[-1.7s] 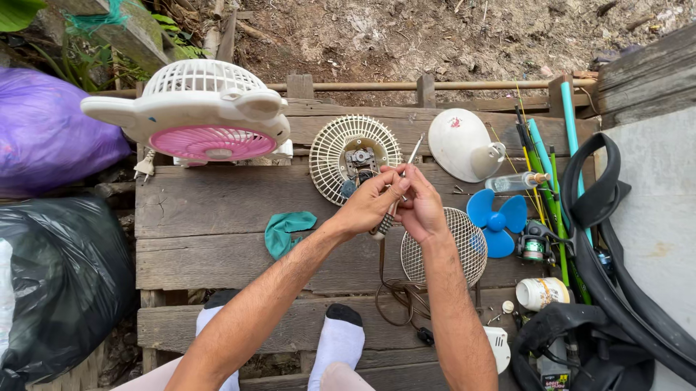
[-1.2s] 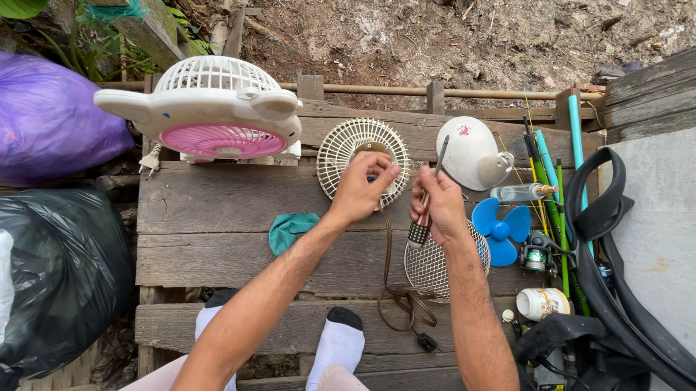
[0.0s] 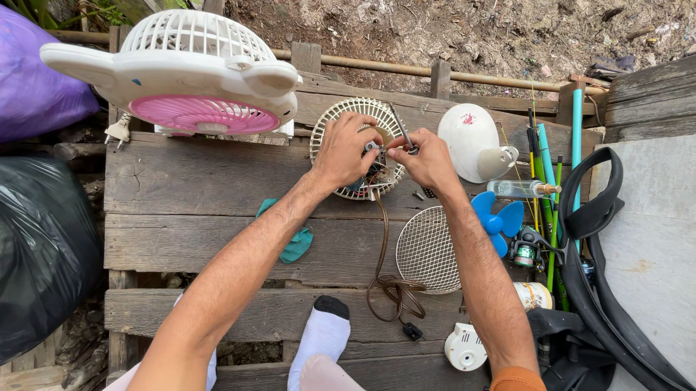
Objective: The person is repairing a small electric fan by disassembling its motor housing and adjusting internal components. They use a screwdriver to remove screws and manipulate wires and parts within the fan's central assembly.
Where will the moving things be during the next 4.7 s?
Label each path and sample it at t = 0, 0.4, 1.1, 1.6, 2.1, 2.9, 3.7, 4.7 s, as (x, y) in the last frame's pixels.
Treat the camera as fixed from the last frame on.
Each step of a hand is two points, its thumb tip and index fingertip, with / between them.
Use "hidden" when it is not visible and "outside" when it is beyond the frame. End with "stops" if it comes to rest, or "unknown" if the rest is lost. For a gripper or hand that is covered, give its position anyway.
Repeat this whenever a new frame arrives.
screwdriver with patterned handle: (410, 148) (399, 147) (392, 148) (392, 149) (400, 151) (424, 163) (402, 202) (461, 85)
left hand: (376, 153)/(376, 146) (372, 149)/(374, 144) (374, 151)/(375, 144) (375, 152)/(377, 141) (376, 150)/(378, 144) (379, 149)/(381, 141) (395, 131)/(400, 138) (373, 41)/(374, 39)
right hand: (389, 152)/(391, 146) (386, 155)/(387, 147) (385, 154)/(389, 148) (385, 154)/(387, 144) (386, 152)/(389, 146) (410, 167)/(412, 148) (401, 191)/(390, 163) (487, 112)/(492, 81)

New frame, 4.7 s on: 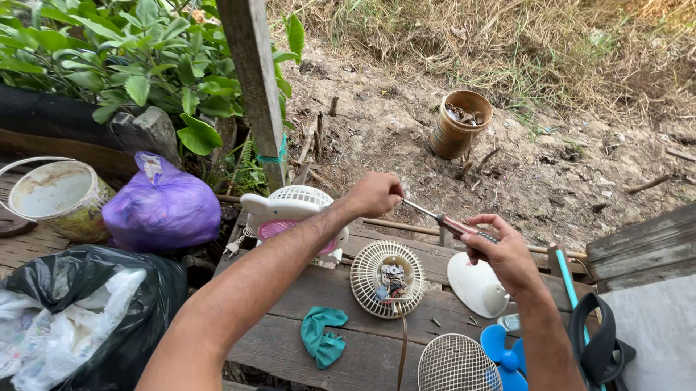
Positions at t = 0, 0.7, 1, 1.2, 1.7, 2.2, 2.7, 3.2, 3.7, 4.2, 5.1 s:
screwdriver with patterned handle: (448, 223) (438, 230) (431, 257) (429, 258) (428, 255) (426, 257) stops
left hand: (399, 199)/(399, 198) (413, 256)/(414, 254) (412, 277)/(417, 276) (412, 275)/(415, 276) (408, 277)/(414, 275) stops
right hand: (465, 238)/(467, 223) (446, 229)/(450, 213) (444, 259)/(443, 238) (437, 265)/(438, 243) (435, 263)/(437, 243) (434, 263)/(434, 244) (436, 265)/(431, 244) (443, 259)/(428, 244) (445, 259)/(430, 241) (431, 265)/(425, 245) (429, 265)/(431, 244)

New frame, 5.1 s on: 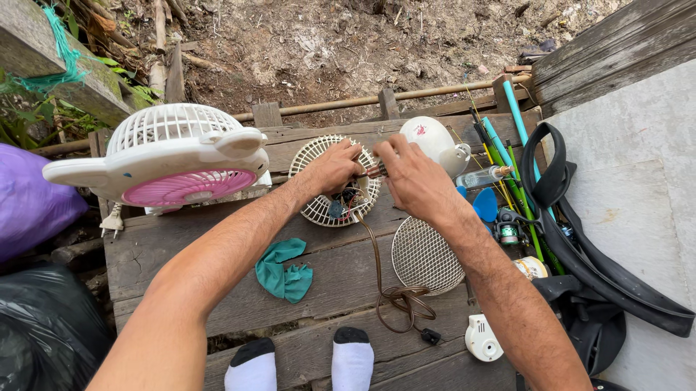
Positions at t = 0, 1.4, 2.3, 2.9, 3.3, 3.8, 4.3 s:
right hand: (382, 175)/(379, 151) (363, 163)/(384, 162) (381, 178)/(373, 157) (370, 185)/(382, 159) (368, 178)/(385, 162) (383, 168)/(375, 156) (370, 175)/(383, 154)

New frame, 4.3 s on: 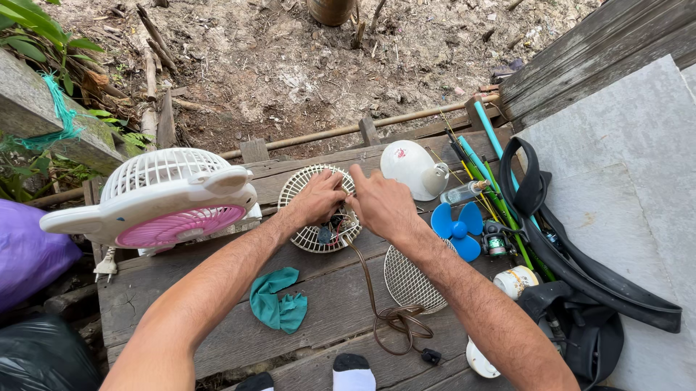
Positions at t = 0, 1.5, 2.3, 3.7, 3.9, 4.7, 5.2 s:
screwdriver with patterned handle: (349, 198) (344, 200) (348, 197) (348, 197) (351, 193) (359, 194) (413, 225)
left hand: (334, 203)/(340, 200) (333, 202)/(343, 197) (319, 220)/(322, 189) (319, 218)/(322, 186) (318, 218)/(322, 187) (321, 209)/(318, 192) (400, 238)/(400, 221)
right hand: (350, 201)/(361, 181) (348, 196)/(365, 183) (350, 202)/(368, 189) (344, 203)/(367, 193) (341, 195)/(371, 194) (358, 187)/(377, 180) (429, 224)/(428, 219)

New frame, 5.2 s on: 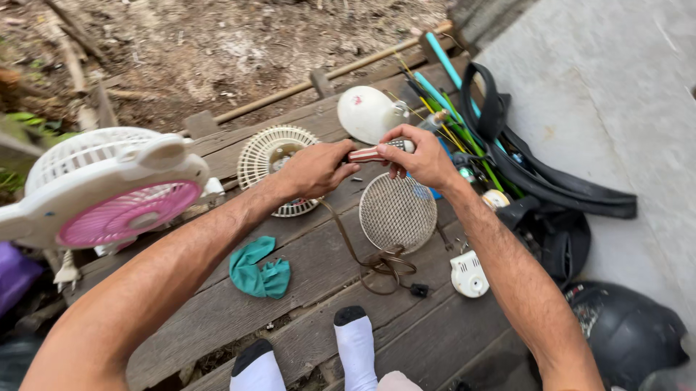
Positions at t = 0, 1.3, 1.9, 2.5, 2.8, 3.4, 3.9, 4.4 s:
screwdriver with patterned handle: (368, 154) (448, 235) (439, 241) (363, 217) (333, 203) (295, 186) (309, 168) (311, 167)
left hand: (357, 170)/(355, 154) (443, 246)/(430, 236) (434, 250)/(423, 240) (363, 211)/(355, 199) (332, 186)/(327, 179) (290, 167)/(289, 160) (279, 172)/(289, 167) (281, 166)/(283, 164)
right hand: (381, 148)/(381, 146) (473, 246)/(471, 244) (451, 218)/(452, 222) (357, 209)/(358, 203) (336, 188)/(335, 182) (305, 159)/(302, 153) (317, 144)/(316, 143) (318, 144)/(317, 146)

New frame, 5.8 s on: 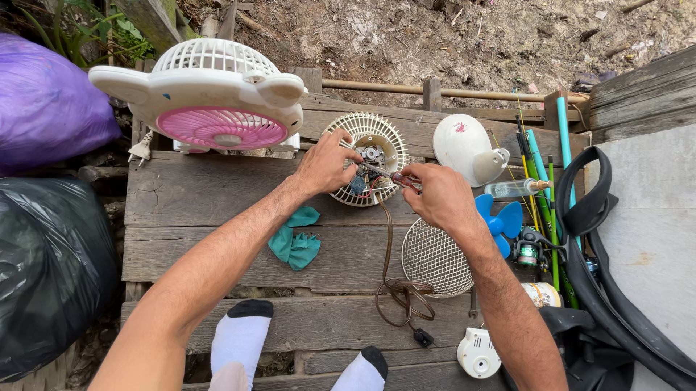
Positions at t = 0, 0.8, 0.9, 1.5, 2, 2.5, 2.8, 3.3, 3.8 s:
screwdriver with patterned handle: (396, 177) (343, 152) (349, 151) (370, 149) (356, 150) (349, 151) (349, 149) (350, 146) (351, 143)
right hand: (405, 192)/(404, 175) (362, 167)/(352, 152) (348, 158)/(364, 143) (368, 157)/(392, 135) (380, 157)/(368, 136) (369, 160)/(362, 148) (337, 141)/(363, 136) (346, 149)/(349, 137) (366, 155)/(361, 141)

